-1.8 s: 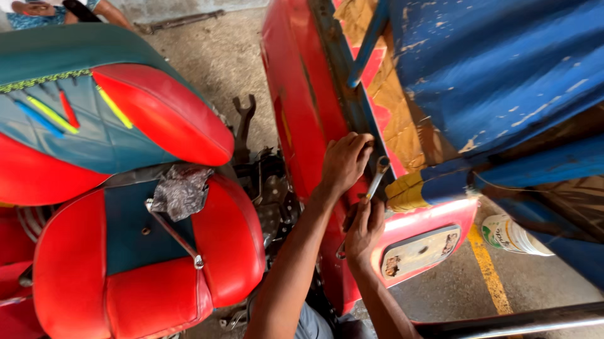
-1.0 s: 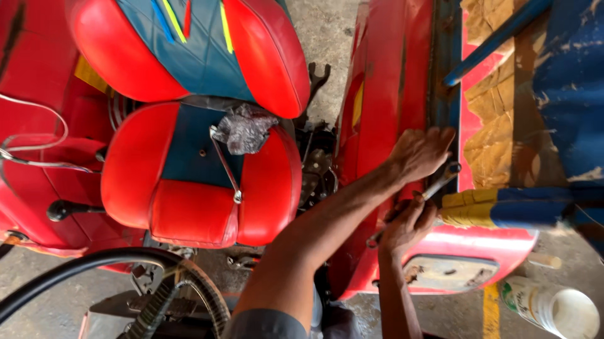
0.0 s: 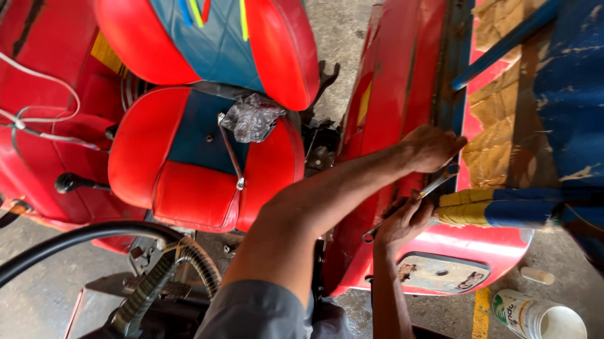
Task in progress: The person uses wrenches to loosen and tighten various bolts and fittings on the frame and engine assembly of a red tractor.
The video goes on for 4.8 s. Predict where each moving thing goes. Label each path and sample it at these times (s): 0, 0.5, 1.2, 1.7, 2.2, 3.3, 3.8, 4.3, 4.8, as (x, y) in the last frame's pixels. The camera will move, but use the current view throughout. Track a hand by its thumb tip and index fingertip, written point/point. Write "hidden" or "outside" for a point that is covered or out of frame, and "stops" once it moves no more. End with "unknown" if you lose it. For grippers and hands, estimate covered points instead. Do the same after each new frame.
ring wrench with yellow band: (413, 200) (418, 195) (419, 190) (417, 189) (419, 191) (347, 206) (229, 176) (256, 160) (332, 176)
plain silver wrench: (231, 152) (231, 152) (231, 152) (231, 152) (231, 152) (231, 152) (231, 152) (273, 108) (330, 49)
left hand: (446, 154)/(449, 146) (434, 138)/(432, 141) (430, 136)/(453, 121) (454, 144)/(450, 130) (460, 147)/(450, 136) (219, 146)/(216, 136) (243, 115)/(253, 115) (233, 109)/(234, 112) (303, 119)/(303, 106)
right hand: (421, 194)/(411, 193) (426, 189)/(413, 189) (425, 183)/(411, 189) (423, 184)/(411, 188) (425, 187)/(413, 188) (348, 192)/(339, 188) (229, 150)/(228, 146) (254, 165)/(257, 157) (335, 177)/(330, 170)

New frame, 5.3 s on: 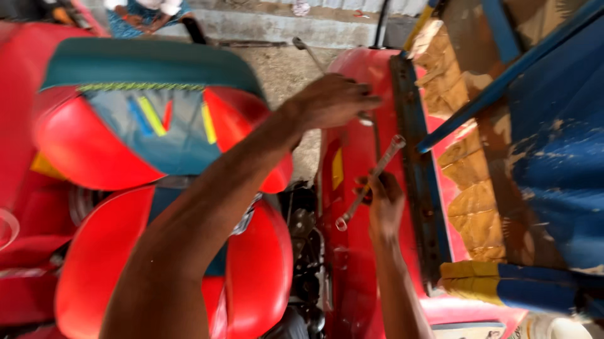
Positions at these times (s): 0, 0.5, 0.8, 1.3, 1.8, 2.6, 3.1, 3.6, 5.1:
ring wrench with yellow band: (371, 182) (381, 87) (376, 69) (374, 67) (377, 64) (374, 67) (367, 78) (380, 109) (365, 87)
plain silver wrench: (332, 80) (335, 63) (334, 62) (333, 62) (331, 63) (325, 69) (321, 58) (325, 64) (329, 54)
left hand: (361, 118)/(373, 103) (341, 75)/(330, 76) (344, 72)/(334, 67) (342, 70)/(328, 68) (339, 73)/(325, 71) (330, 75)/(318, 75) (328, 64)/(315, 62) (333, 59)/(319, 59) (338, 58)/(330, 69)
right hand: (371, 177)/(367, 173) (392, 81)/(389, 81) (389, 67)/(382, 62) (388, 65)/(378, 59) (391, 65)/(385, 61) (387, 68)/(381, 63) (366, 66)/(353, 69) (373, 96)/(361, 103) (388, 79)/(378, 81)

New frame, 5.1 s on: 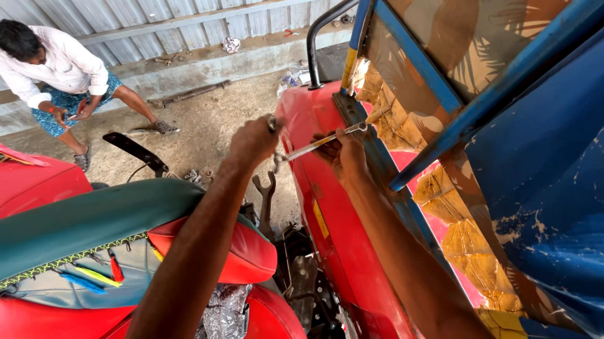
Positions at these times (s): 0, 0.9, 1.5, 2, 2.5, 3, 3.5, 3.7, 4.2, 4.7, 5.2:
ring wrench with yellow band: (321, 142) (324, 126) (354, 172) (281, 171) (280, 171) stops
plain silver wrench: (273, 125) (253, 112) (273, 176) (273, 157) (267, 171) (267, 166) stops
left hand: (283, 126)/(279, 136) (257, 100)/(251, 107) (300, 132)/(299, 145) (292, 121)/(289, 133) (298, 126)/(294, 138) (299, 125)/(295, 136) (299, 126)/(294, 136) (299, 126)/(295, 137) (299, 129)/(294, 140) stops
right hand: (341, 130)/(331, 134) (341, 121)/(334, 120) (356, 150)/(346, 153) (344, 127)/(349, 124) (355, 134)/(354, 127) (357, 131)/(373, 122) (361, 130)/(376, 120) (368, 130)/(376, 113) (361, 127)/(378, 112) (369, 129)/(377, 109) (359, 128)/(378, 111)

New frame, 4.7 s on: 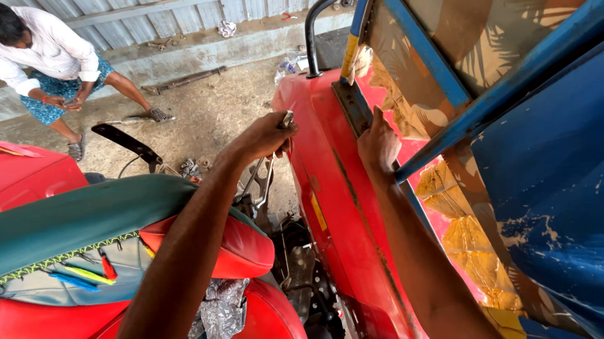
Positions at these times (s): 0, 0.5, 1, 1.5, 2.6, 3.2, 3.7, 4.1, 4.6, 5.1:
ring wrench with yellow band: (272, 162) (272, 165) (269, 161) (270, 166) (270, 166) (270, 166) (271, 165) (272, 168) (289, 164) (299, 161)
plain silver wrench: (260, 163) (259, 164) (256, 161) (258, 165) (258, 164) (258, 164) (259, 164) (262, 163) (285, 157) (283, 160)
left hand: (297, 127)/(292, 136) (296, 129)/(292, 139) (296, 128)/(291, 137) (296, 132)/(291, 142) (296, 133)/(293, 140) (297, 133)/(294, 142) (299, 132)/(295, 140) (301, 133)/(297, 140) (312, 136)/(312, 139) (311, 134)/(309, 144)
right hand: (368, 126)/(377, 106) (358, 125)/(378, 107) (366, 123)/(377, 105) (369, 126)/(374, 109) (363, 121)/(368, 115) (364, 123)/(374, 117) (367, 122)/(375, 116) (366, 121)/(370, 114) outside/(223, 336) (287, 280)/(287, 273)

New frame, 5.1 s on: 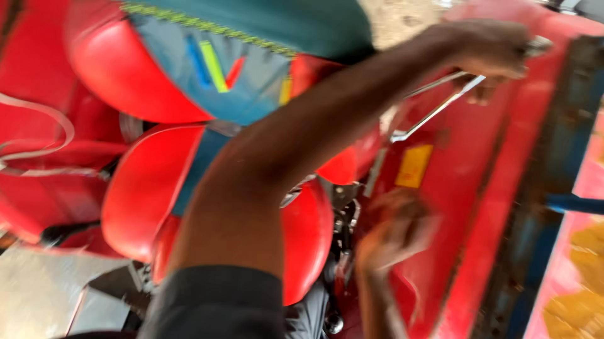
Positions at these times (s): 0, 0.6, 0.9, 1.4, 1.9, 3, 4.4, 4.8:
ring wrench with yellow band: (462, 91) (504, 109) (546, 80) (516, 65) (527, 56) (506, 100) (450, 60) (516, 89)
plain silver wrench: (444, 80) (459, 70) (487, 34) (505, 7) (508, 11) (496, 27) (461, 0) (462, 24)
left hand: (509, 66)/(493, 77) (550, 19)/(529, 38) outside/(513, 20) (532, 1)/(507, 23) (532, 10)/(505, 31) (510, 24)/(491, 43) outside/(477, 9) outside/(493, 3)
right hand: (397, 204)/(395, 198) (491, 110)/(488, 105) (555, 76)/(543, 71) (524, 60)/(517, 48) (536, 50)/(531, 39) (511, 92)/(505, 86) (440, 80)/(443, 80) (500, 94)/(497, 87)

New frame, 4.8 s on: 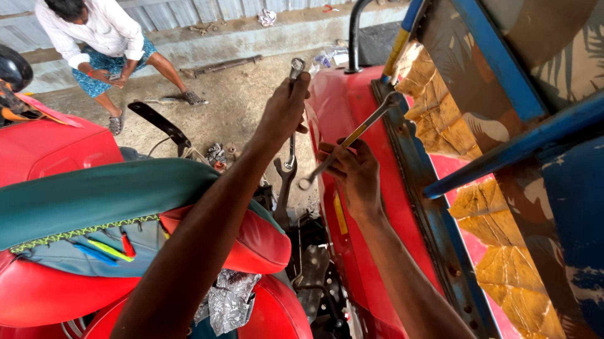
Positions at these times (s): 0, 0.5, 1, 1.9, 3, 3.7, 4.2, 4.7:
ring wrench with yellow band: (351, 139) (352, 137) (340, 144) (343, 157) (363, 148) (362, 144) (358, 151) (356, 152)
left hand: (305, 75)/(309, 94) (308, 75)/(310, 99) (313, 75)/(313, 99) (314, 78)/(315, 101) (318, 81)/(317, 104) (307, 69)/(308, 91) (300, 82)/(302, 103) (305, 85)/(303, 105)
right hand: (343, 148)/(340, 143) (339, 149)/(344, 134) (338, 158)/(340, 128) (349, 153)/(337, 136) (370, 138)/(364, 137) (376, 127)/(368, 128) (347, 145)/(350, 153) (349, 145)/(349, 152)

